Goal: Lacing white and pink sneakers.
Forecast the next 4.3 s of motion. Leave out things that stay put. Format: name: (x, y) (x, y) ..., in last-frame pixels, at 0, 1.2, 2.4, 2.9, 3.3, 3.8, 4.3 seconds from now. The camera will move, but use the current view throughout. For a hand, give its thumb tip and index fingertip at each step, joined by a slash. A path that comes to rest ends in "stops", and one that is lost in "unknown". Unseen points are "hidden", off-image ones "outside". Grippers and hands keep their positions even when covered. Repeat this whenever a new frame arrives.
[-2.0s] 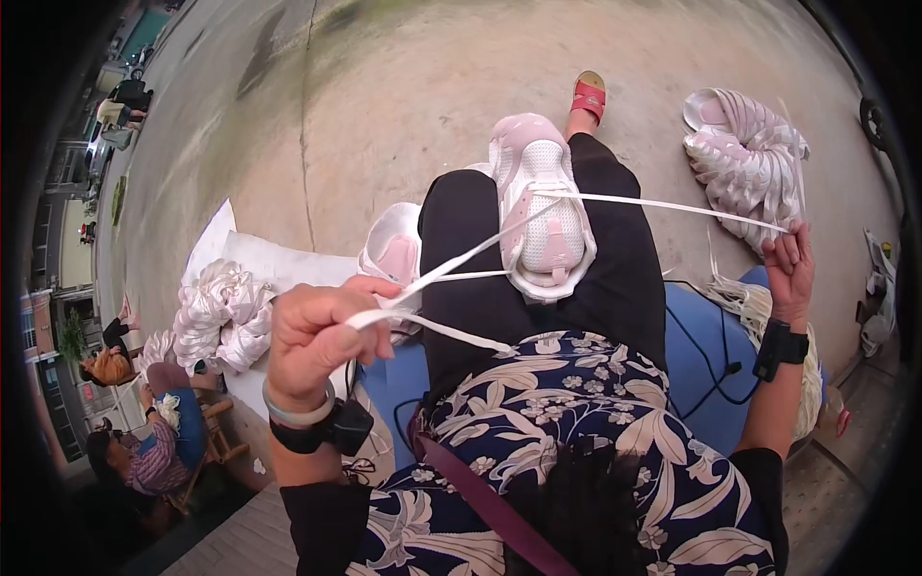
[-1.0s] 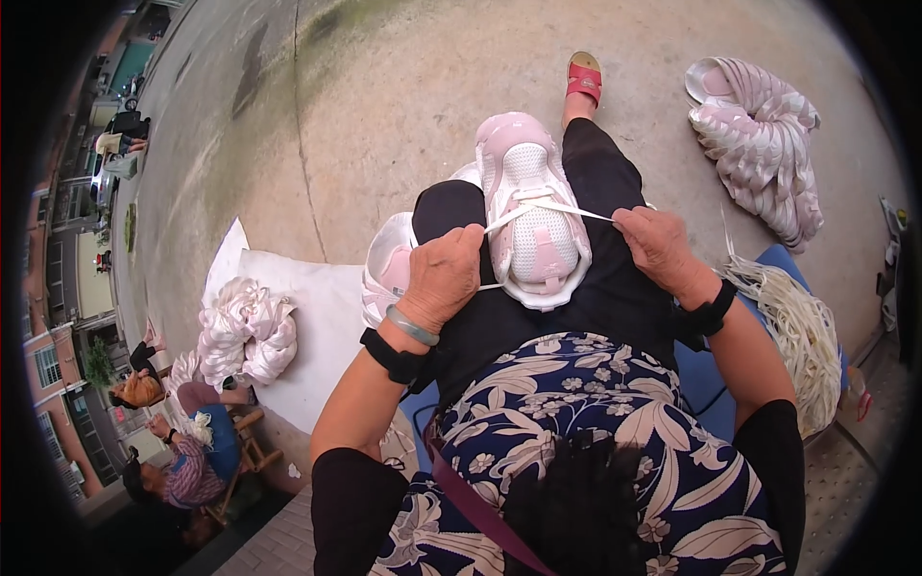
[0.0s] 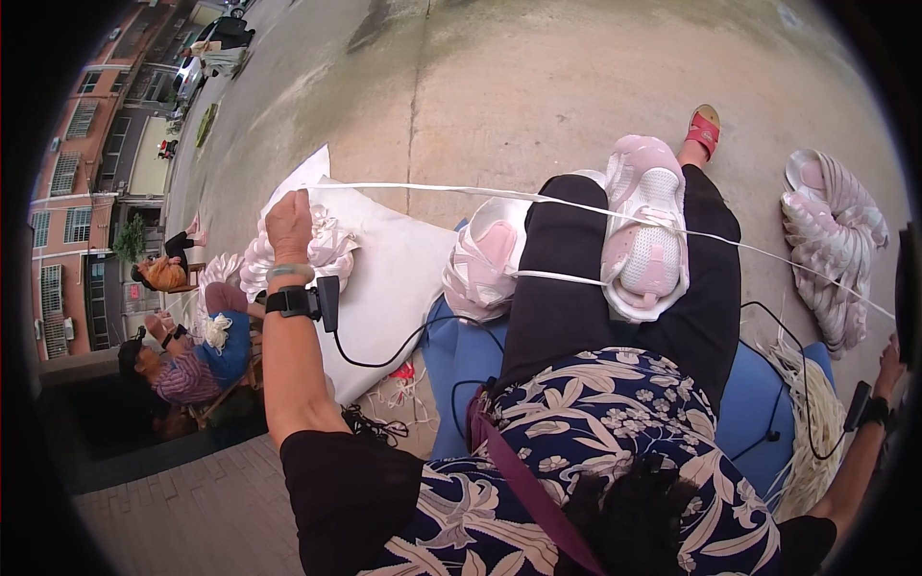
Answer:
left hand: (298, 183)/(296, 193) (618, 216)/(619, 229) (617, 209)/(612, 218) (629, 221)/(617, 205) (629, 243)/(632, 217) (621, 241)/(620, 232) (626, 235)/(617, 233)
right hand: (895, 335)/(891, 334) (688, 225)/(683, 229) (680, 236)/(687, 235) (669, 255)/(688, 224) (680, 251)/(690, 243) (679, 249)/(687, 247) (635, 241)/(641, 241)

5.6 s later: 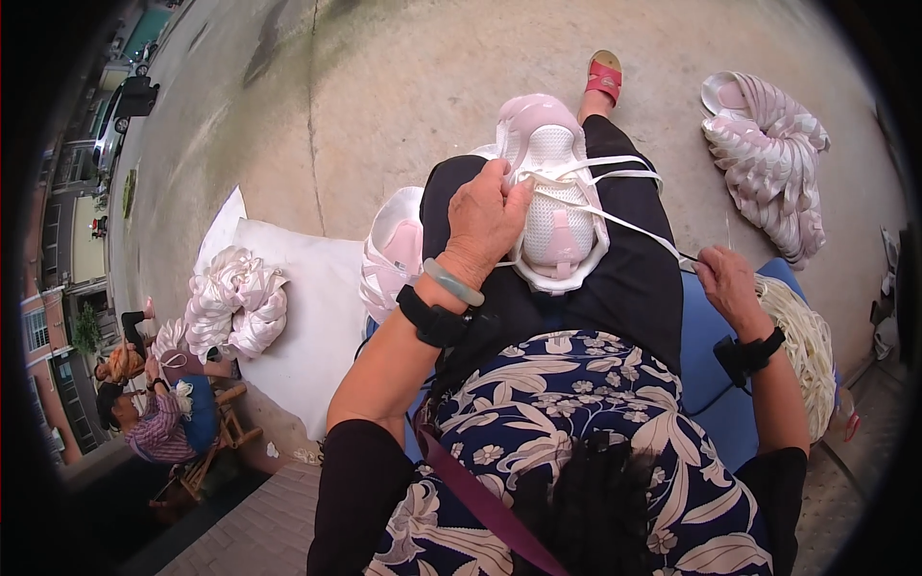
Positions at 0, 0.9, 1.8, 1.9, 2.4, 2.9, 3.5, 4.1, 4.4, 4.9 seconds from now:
white shoelace: (550, 181) (552, 181) (580, 168) (580, 172) (584, 171) (548, 191) (536, 193) (551, 190) (558, 189) (541, 192)
left hand: (524, 185)/(509, 173) (533, 198)/(521, 197) (564, 193)/(564, 186) (567, 203)/(565, 194) (573, 197)/(573, 191) (311, 260)/(309, 263) (357, 253)/(352, 244) (498, 222)/(498, 216) (550, 284)/(536, 283) (570, 315)/(563, 311)
right hand: (699, 267)/(707, 267) (599, 211)/(603, 214) (582, 223)/(590, 187) (586, 216)/(587, 195) (589, 217)/(587, 189) (584, 246)/(609, 183) (633, 228)/(621, 229) (626, 232)/(626, 227) (606, 195)/(610, 192) (542, 181)/(540, 171)

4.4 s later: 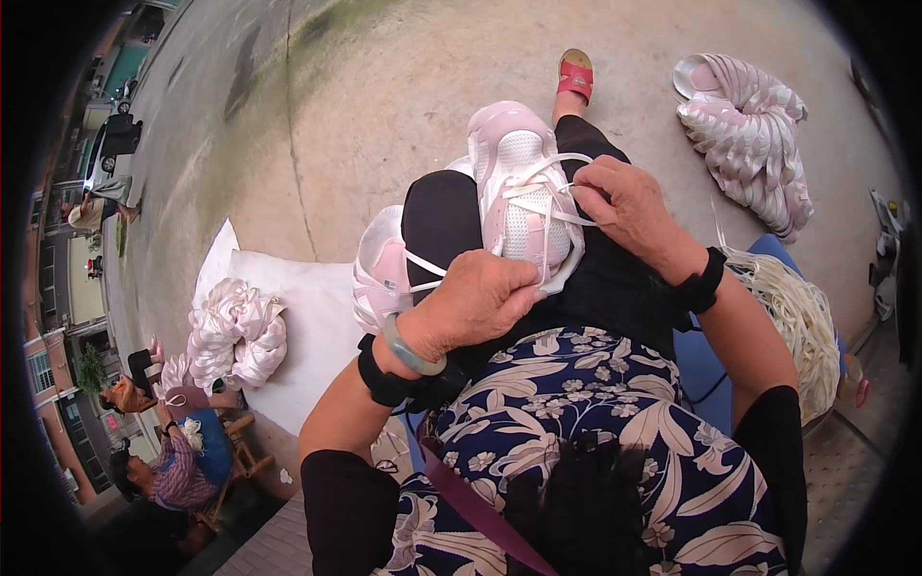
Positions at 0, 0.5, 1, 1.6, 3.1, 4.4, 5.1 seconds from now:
white shoelace: (530, 193) (514, 198) (526, 196) (527, 191) (551, 180) (548, 178) (538, 181)
left hand: (532, 287)/(518, 288) (555, 316)/(548, 312) (410, 263)/(414, 266) (495, 230)/(496, 195) (547, 212)/(543, 183) (550, 208)/(542, 176) (540, 209)/(539, 181)
right hand: (579, 193)/(583, 190) (515, 187)/(511, 177) (722, 211)/(724, 223) (553, 155)/(564, 126) (584, 167)/(607, 186) (575, 173)/(586, 171) (562, 181)/(579, 180)

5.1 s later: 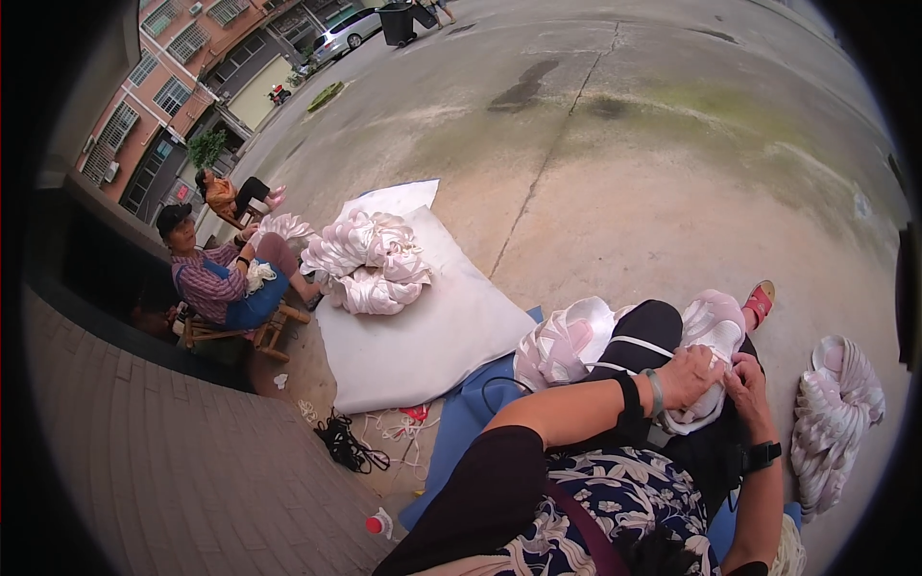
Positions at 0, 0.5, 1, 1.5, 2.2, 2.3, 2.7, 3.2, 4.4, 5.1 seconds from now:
left hand: (705, 379)/(717, 362) (693, 363)/(685, 359) (605, 328)/(595, 329) (577, 331)/(571, 329) (658, 390)/(673, 360) (676, 399)/(691, 363) (685, 390)/(700, 360) (678, 385)/(681, 386) (491, 286)/(490, 284) (667, 364)/(665, 372)
right hand: (726, 371)/(733, 378) (721, 372)/(724, 379) (723, 368)/(724, 383) (721, 365)/(722, 380) (709, 411)/(724, 395) (710, 408)/(725, 391) (715, 401)/(728, 384) (706, 397)/(716, 380) (794, 476)/(797, 472) (724, 400)/(712, 403)

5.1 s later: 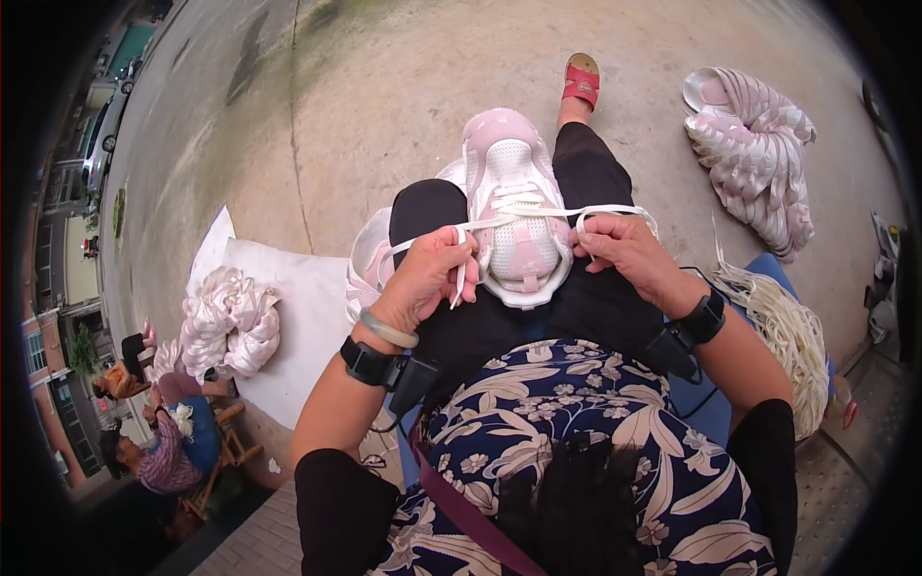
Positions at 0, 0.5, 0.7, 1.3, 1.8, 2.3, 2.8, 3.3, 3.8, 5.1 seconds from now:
left hand: (473, 244)/(479, 253) (446, 202)/(460, 212) (435, 203)/(449, 212) (453, 203)/(457, 214) (464, 204)/(462, 202) (477, 211)/(478, 205) (490, 205)/(486, 200) (503, 249)/(491, 211) (486, 230)/(489, 208) (465, 202)/(465, 196)
right hand: (580, 234)/(569, 243) (567, 198)/(562, 202) (563, 199)/(560, 203) (559, 211)/(565, 210) (571, 230)/(572, 223) (572, 227)/(573, 223) (575, 224)/(576, 220) (519, 236)/(517, 230) (500, 226)/(505, 218) (605, 244)/(603, 228)

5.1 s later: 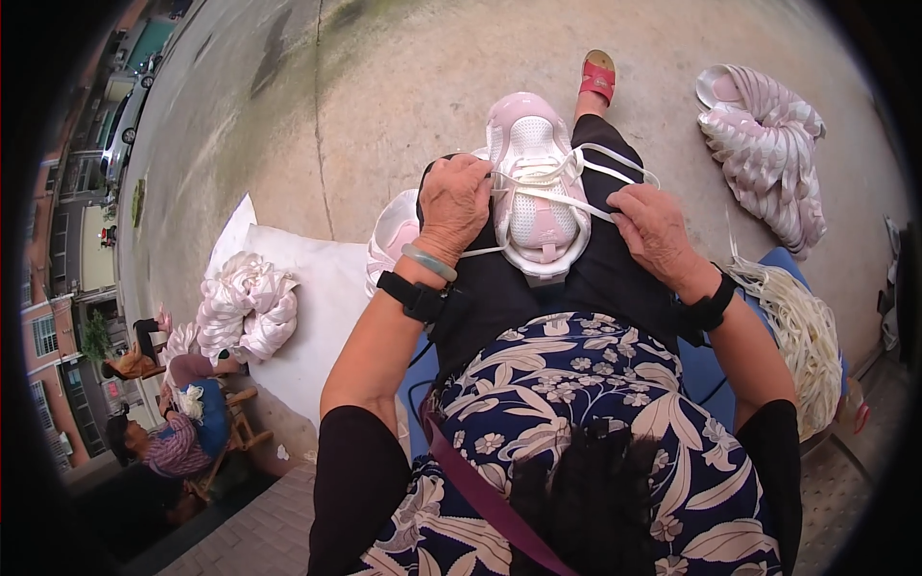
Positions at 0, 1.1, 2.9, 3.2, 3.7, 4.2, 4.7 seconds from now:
left hand: (484, 177)/(484, 171) (513, 205)/(509, 186) (348, 270)/(341, 263) (520, 211)/(526, 184) (531, 218)/(535, 189) (459, 207)/(450, 216) (470, 224)/(464, 231)
right hand: (617, 218)/(614, 201) (662, 245)/(668, 239) (580, 219)/(574, 190) (578, 184)/(584, 180) (561, 174)/(567, 187) (566, 213)/(573, 184) (581, 207)/(594, 204)

